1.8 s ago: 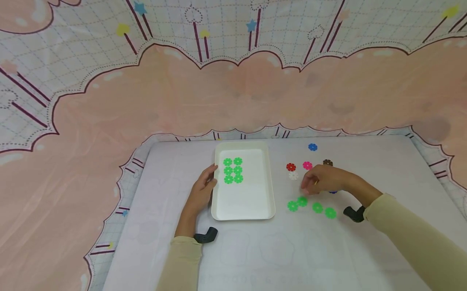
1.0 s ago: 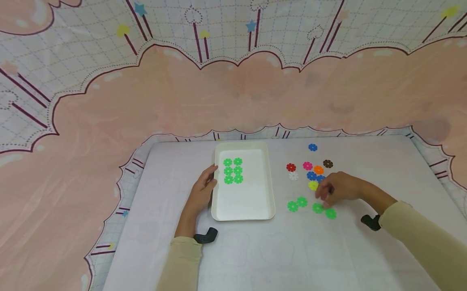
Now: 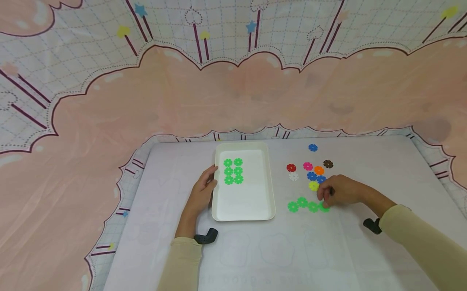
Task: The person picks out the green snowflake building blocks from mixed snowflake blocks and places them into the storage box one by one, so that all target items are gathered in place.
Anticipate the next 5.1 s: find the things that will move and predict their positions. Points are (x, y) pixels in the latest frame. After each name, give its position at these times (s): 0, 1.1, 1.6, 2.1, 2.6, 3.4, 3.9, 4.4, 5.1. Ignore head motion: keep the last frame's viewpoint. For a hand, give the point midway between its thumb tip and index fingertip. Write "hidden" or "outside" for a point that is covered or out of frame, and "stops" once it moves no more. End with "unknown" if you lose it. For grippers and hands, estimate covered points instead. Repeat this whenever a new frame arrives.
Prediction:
green snowflake block: (325, 208) (324, 206) (313, 200) (302, 194) (290, 191) (273, 189) (263, 188) (251, 189) (236, 185)
right hand: (316, 204) (316, 203) (307, 196) (296, 192) (284, 189) (267, 187) (258, 186) (246, 188) (233, 183)

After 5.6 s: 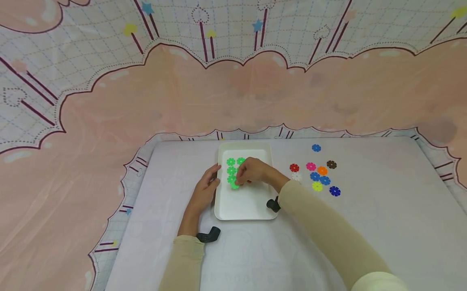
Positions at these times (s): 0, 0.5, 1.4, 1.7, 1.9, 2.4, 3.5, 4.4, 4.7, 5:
right hand: (233, 183) (232, 184) (230, 186) (230, 187) (230, 186) (230, 186) (249, 176) (283, 184) (292, 189) (299, 195)

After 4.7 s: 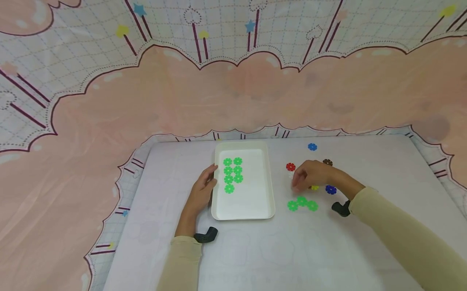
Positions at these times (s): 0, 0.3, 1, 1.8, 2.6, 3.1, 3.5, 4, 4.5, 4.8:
green snowflake block: (312, 205) (312, 205) (311, 206) (311, 206) (312, 206) (307, 204) (301, 200) (290, 195) (273, 191) (264, 188)
right hand: (289, 188) (296, 194) (301, 203) (304, 205) (306, 204) (301, 201) (296, 198) (285, 194) (268, 189) (260, 186)

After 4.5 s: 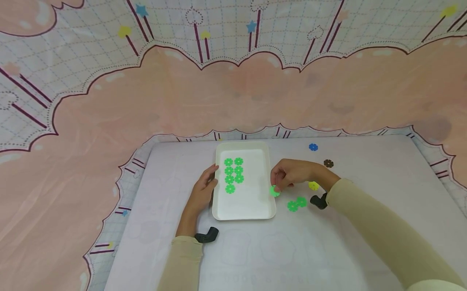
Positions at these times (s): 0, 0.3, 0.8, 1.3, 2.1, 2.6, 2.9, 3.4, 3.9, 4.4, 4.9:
green snowflake block: (274, 191) (265, 188) (251, 186) (240, 185) stops
right hand: (269, 189) (261, 186) (247, 184) (236, 184) (234, 184) (237, 185) (237, 186) (237, 186) (238, 185) (238, 181) (248, 181)

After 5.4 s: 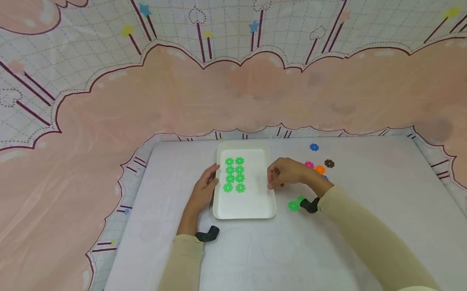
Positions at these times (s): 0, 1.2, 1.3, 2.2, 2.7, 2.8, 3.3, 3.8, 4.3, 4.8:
green snowflake block: (301, 200) (301, 200) (303, 202) (302, 201) (303, 200) (303, 199) (293, 193) (278, 189) (256, 187) (238, 190)
right hand: (264, 185) (289, 199) (291, 200) (296, 200) (296, 196) (296, 195) (287, 191) (272, 188) (251, 185) (234, 188)

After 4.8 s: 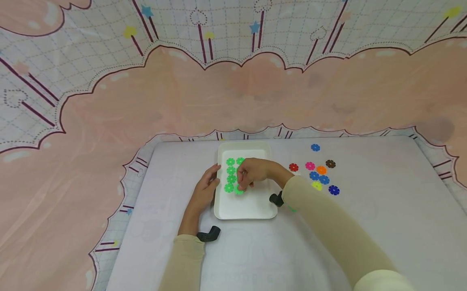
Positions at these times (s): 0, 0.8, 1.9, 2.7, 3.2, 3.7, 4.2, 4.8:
green snowflake block: (239, 190) (232, 197) stops
right hand: (235, 188) (230, 194) (231, 193) (245, 187) (264, 189) (284, 193) (288, 201) (288, 205)

